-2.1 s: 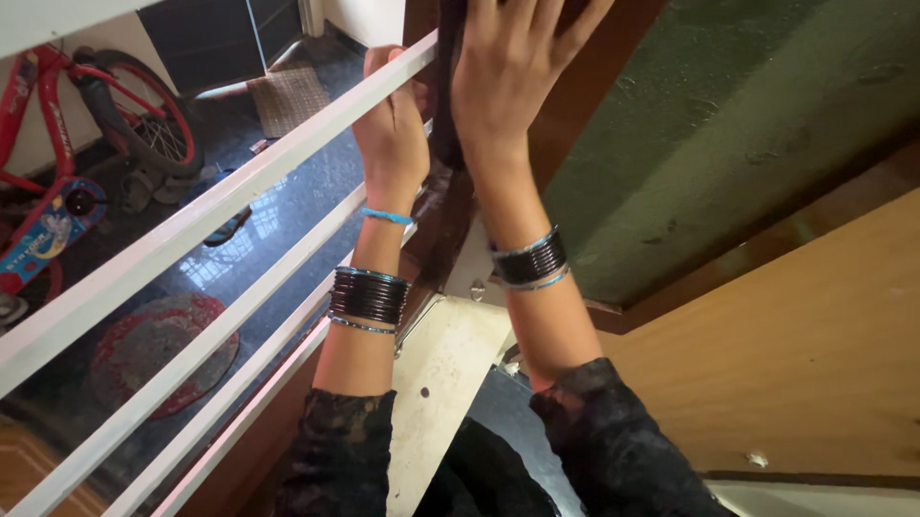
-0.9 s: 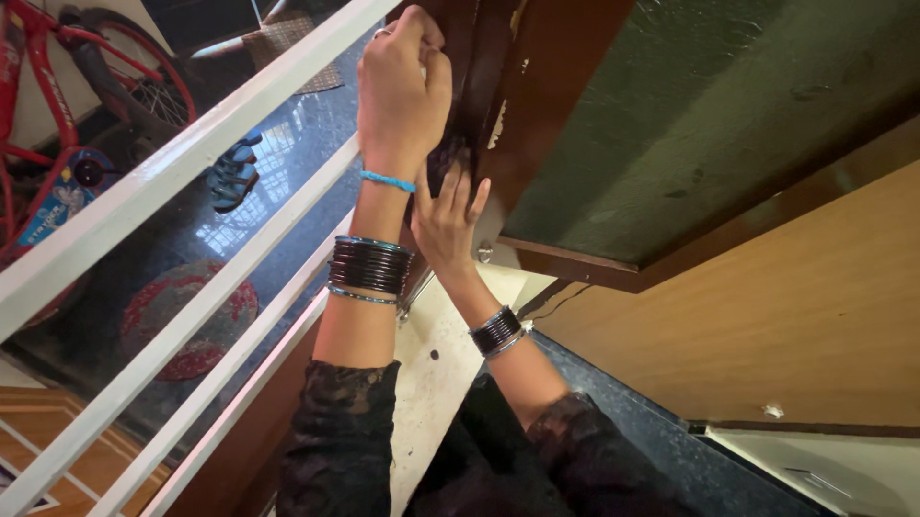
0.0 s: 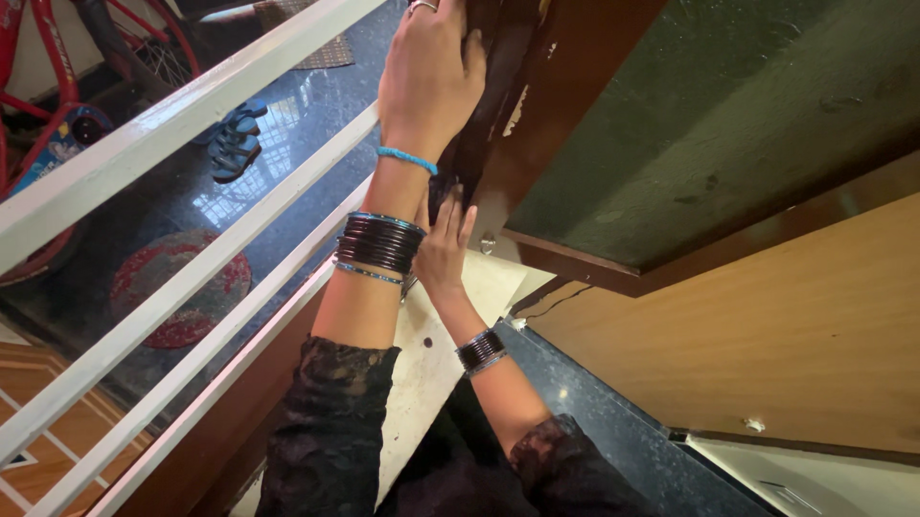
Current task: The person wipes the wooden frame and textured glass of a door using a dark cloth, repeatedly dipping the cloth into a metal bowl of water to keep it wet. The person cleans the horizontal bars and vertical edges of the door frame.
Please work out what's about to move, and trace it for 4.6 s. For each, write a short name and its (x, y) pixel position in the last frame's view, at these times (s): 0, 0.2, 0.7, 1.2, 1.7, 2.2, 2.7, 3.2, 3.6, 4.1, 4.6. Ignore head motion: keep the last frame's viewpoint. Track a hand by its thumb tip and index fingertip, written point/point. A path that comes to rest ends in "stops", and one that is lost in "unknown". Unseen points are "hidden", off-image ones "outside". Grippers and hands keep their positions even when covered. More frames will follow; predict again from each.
dark cloth: (447, 191) (445, 193) (437, 208) (439, 194) (420, 258) (427, 218) (451, 245) (460, 240) (443, 164) (437, 210) (468, 178)
left hand: (473, 32)/(460, 6) (472, 33)/(461, 4) (473, 37)/outside (473, 38)/(464, 7) (444, 131)/(444, 129) (430, 219)/(406, 200) (437, 209)/(430, 203) (451, 184)/(441, 177) (479, 113)/(470, 94) (456, 217)/(441, 189) (461, 168)/(460, 164)
right hand: (414, 226)/(428, 185) (418, 228)/(428, 185) (400, 241)/(427, 217) (406, 224)/(416, 198) (410, 230)/(417, 218) (448, 228)/(452, 213) (519, 217)/(518, 209) (515, 220)/(518, 213) stops

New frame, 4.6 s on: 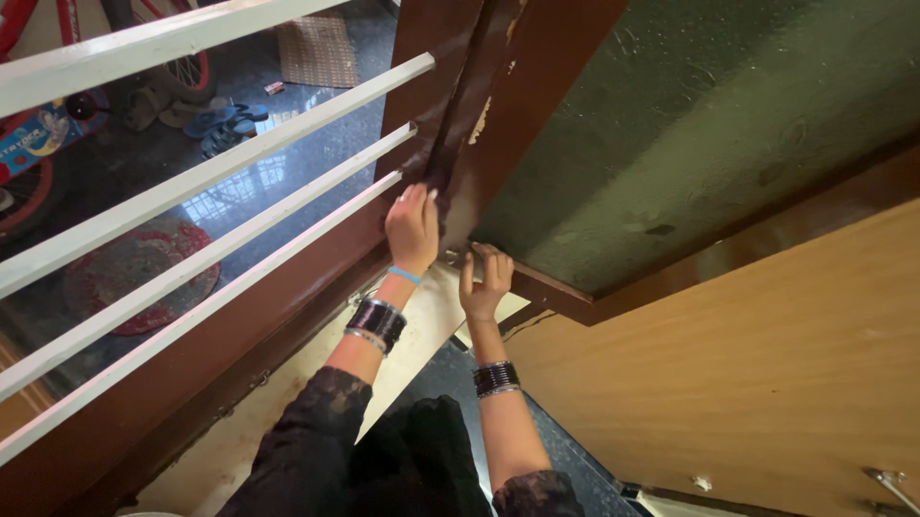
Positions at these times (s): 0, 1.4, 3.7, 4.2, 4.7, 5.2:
dark cloth: (436, 205) outside hidden hidden hidden (466, 64)
left hand: (430, 196)/(430, 192) outside unknown
right hand: (472, 253)/(475, 246) (506, 77)/(543, 39) (515, 113)/(537, 65) (509, 112)/(530, 67) (513, 109)/(544, 71) (527, 145)/(551, 95)

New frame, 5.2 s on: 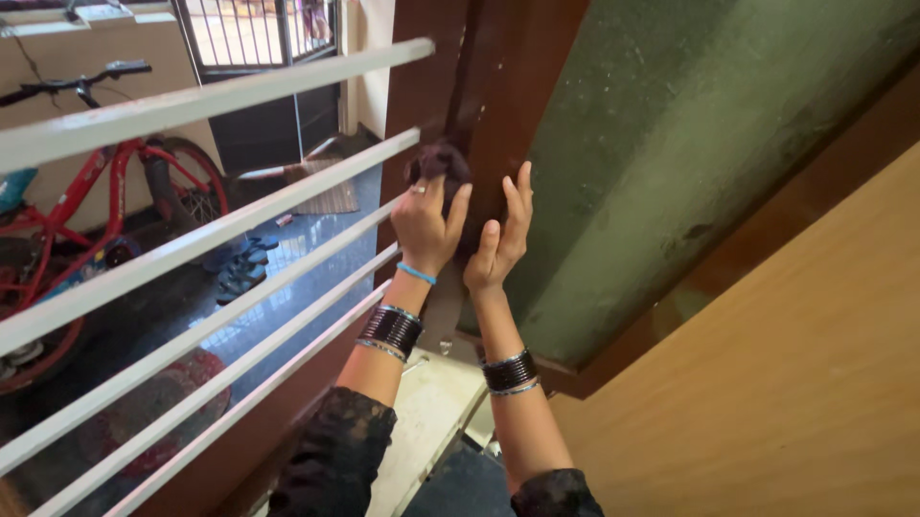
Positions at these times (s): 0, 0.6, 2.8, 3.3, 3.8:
dark cloth: (440, 167) (405, 296) hidden hidden (531, 4)
left hand: (466, 187)/(449, 165) (427, 300)/(411, 289) (473, 171)/(462, 158) (461, 166)/(464, 164) (452, 162)/(462, 165)
right hand: (496, 222)/(509, 181) (469, 312)/(475, 286) unknown

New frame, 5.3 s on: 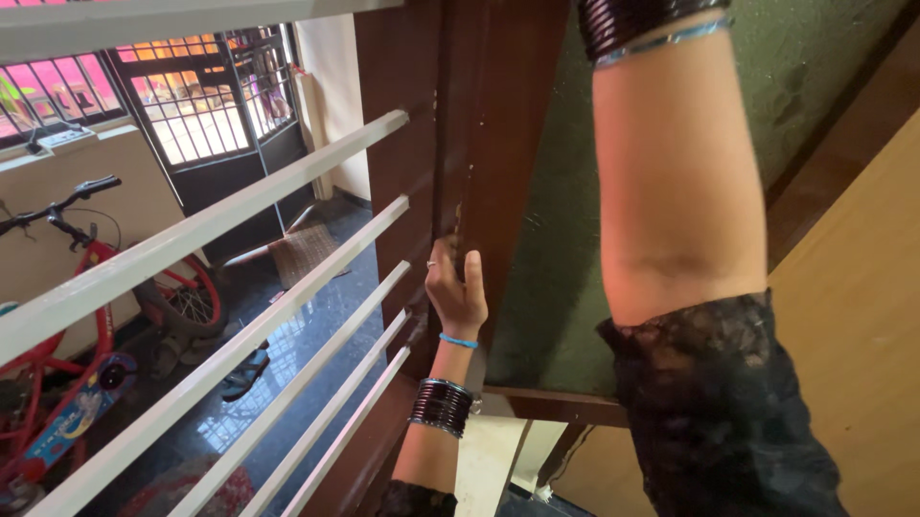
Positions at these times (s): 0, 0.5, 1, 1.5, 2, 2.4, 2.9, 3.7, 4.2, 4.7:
dark cloth: hidden hidden hidden (517, 257) (484, 354) (484, 389) (501, 346) (506, 427) (492, 429) (501, 429)
left hand: (472, 253)/(464, 242) (460, 253)/(465, 244) (458, 256)/(466, 248) (440, 252)/(466, 262) (487, 249)/(479, 262) (475, 254)/(472, 259) (477, 258)/(473, 261) (464, 261)/(467, 260) (476, 256)/(469, 256) (473, 261)/(469, 260)

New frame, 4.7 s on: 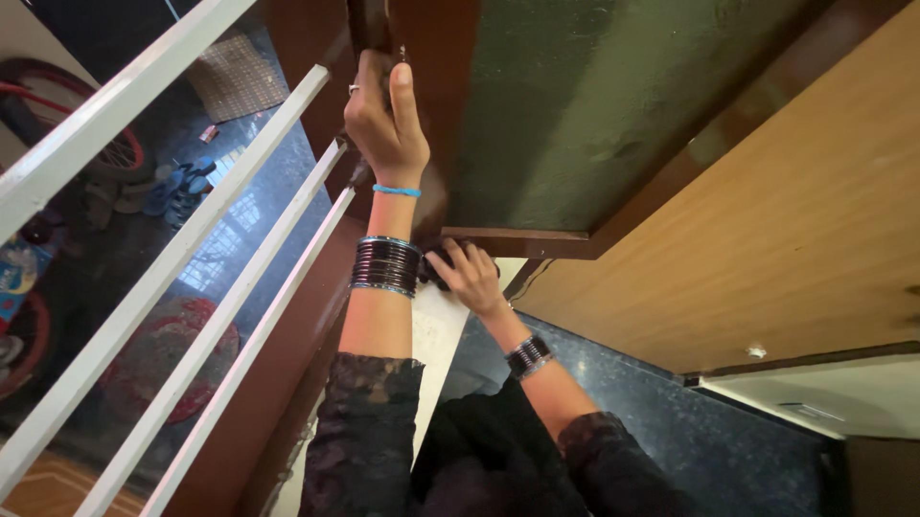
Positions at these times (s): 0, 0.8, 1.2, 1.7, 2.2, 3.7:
dark cloth: (451, 267) (466, 267) (452, 273) (458, 268) (461, 271) (476, 247)
right hand: (446, 267)/(432, 251) (434, 271)/(428, 256) (448, 272)/(434, 255) (462, 266)/(453, 250) (454, 265)/(439, 250) (474, 260)/(458, 254)

